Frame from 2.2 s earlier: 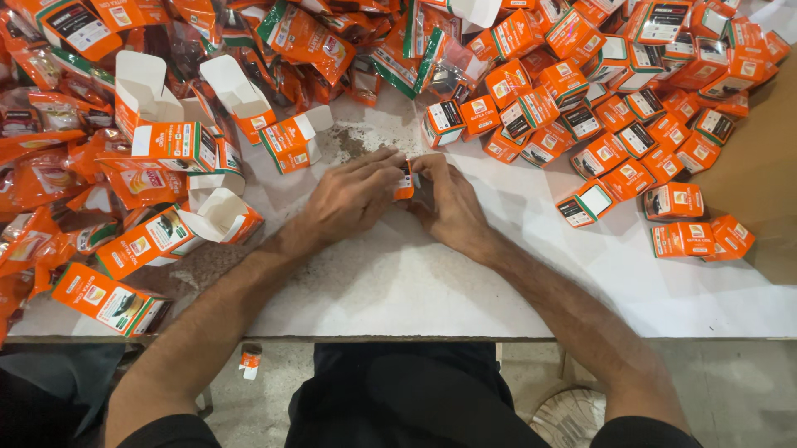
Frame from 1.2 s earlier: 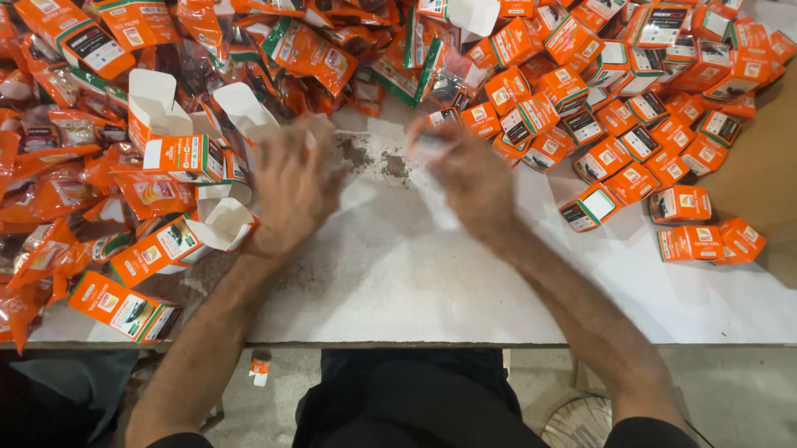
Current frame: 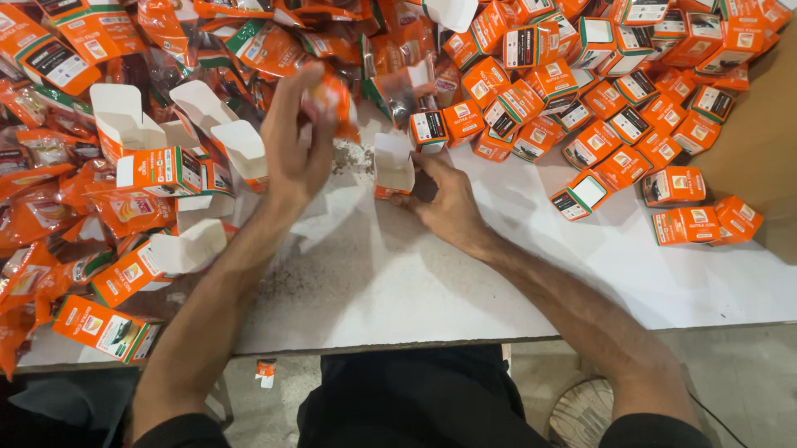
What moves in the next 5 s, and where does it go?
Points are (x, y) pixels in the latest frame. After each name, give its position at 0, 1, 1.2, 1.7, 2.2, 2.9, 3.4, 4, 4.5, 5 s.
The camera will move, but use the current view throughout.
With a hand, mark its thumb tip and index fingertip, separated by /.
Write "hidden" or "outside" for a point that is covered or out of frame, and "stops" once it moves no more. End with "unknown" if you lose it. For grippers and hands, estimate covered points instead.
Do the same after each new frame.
small orange carton: (394, 171) (386, 167) (385, 172) (386, 179) (390, 180) (510, 35) hidden hidden hidden hidden
small orange carton: (247, 156) (247, 156) (247, 156) (247, 156) (247, 156) (251, 162) (404, 174) (396, 187) (393, 191) (380, 181)
orange plastic parts packet: (331, 107) (383, 165) (383, 165) hidden hidden hidden hidden hidden hidden hidden
orange plastic parts packet: (405, 92) (405, 92) (405, 92) (405, 92) (405, 92) (405, 92) (402, 84) (356, 181) (387, 184) (382, 179)
left hand: (336, 117)/(326, 78) (383, 158)/(377, 149) (374, 169)/(385, 154) (379, 172)/(380, 147) (385, 193)/(383, 181) (249, 149)/(231, 116) (399, 113)/(411, 70) (350, 180)/(351, 177) (398, 187)/(392, 175) (391, 173)/(392, 153)
right hand: (392, 198)/(407, 158) (397, 205)/(402, 156) (403, 205)/(392, 167) (400, 204)/(400, 170) (396, 203)/(410, 170) (458, 119)/(493, 78) (402, 197)/(413, 158) (394, 211)/(401, 170) (395, 212)/(396, 165) (394, 213)/(409, 155)

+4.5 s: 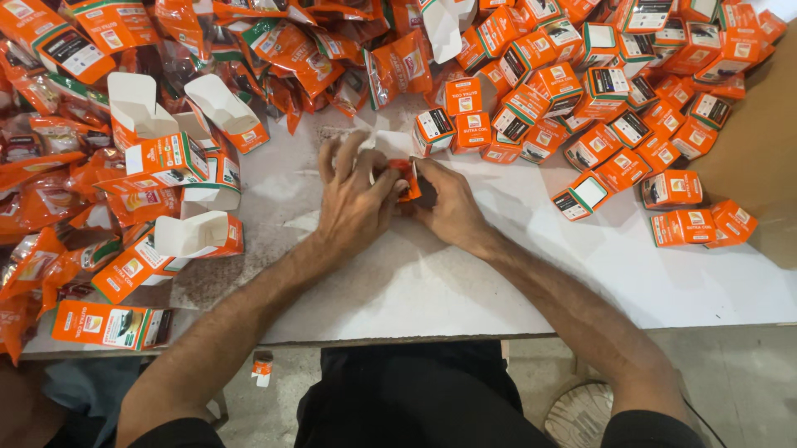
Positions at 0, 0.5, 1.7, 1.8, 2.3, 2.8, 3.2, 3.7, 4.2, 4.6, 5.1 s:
small orange carton: (406, 183) (394, 174) (393, 178) (394, 178) (462, 105) hidden hidden hidden hidden hidden hidden
small orange carton: (441, 30) (441, 30) (441, 30) (441, 30) (441, 30) (413, 126) (397, 182) (404, 183) (402, 180) (394, 177) (390, 174)
orange plastic parts packet: (398, 68) (398, 68) (398, 68) (398, 68) (398, 68) (407, 76) (410, 79) (371, 168) (400, 178) (389, 176) hidden
left hand: (403, 185)/(397, 173) (396, 172)/(397, 153) (392, 196)/(397, 177) (392, 198)/(398, 181) (381, 171)/(380, 143) (466, 18)/(455, 23) (405, 97)/(410, 54) (366, 183)/(364, 186) (403, 184)/(394, 168) (386, 175)/(359, 136) (387, 169)/(376, 166)
right hand: (399, 210)/(401, 164) (398, 211)/(413, 154) (408, 203)/(416, 170) (406, 203)/(415, 170) (449, 122)/(474, 79) (437, 160)/(507, 101) (392, 208)/(407, 160) (402, 208)/(412, 166) (405, 205)/(412, 160) (404, 202)/(412, 154) (412, 208)/(403, 159)

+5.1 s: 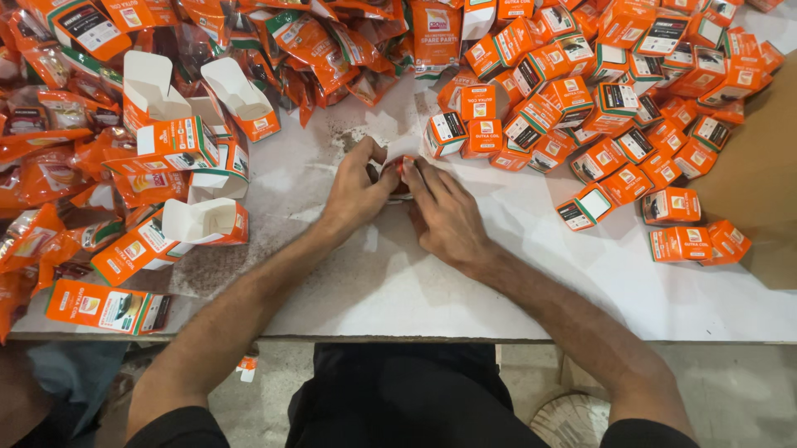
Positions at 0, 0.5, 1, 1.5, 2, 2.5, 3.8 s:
small orange carton: (398, 174) (398, 184) (403, 183) (414, 194) (521, 28) hidden hidden
small orange carton: (243, 102) (243, 102) (243, 102) (243, 102) (236, 88) (408, 165) (402, 168)
orange plastic parts packet: (371, 85) (371, 85) (371, 85) (371, 85) (371, 85) (369, 79) (397, 169)
left hand: (393, 169)/(382, 166) (400, 171)/(395, 171) (396, 201)/(406, 174) (391, 214)/(401, 203) (278, 121)/(270, 98) (381, 96)/(367, 65) (395, 172)/(384, 139)
right hand: (416, 209)/(411, 160) (407, 213)/(406, 180) (409, 208)/(428, 163) (414, 214)/(427, 143) (428, 155)/(476, 94) (404, 191)/(425, 148) (405, 206)/(416, 161)

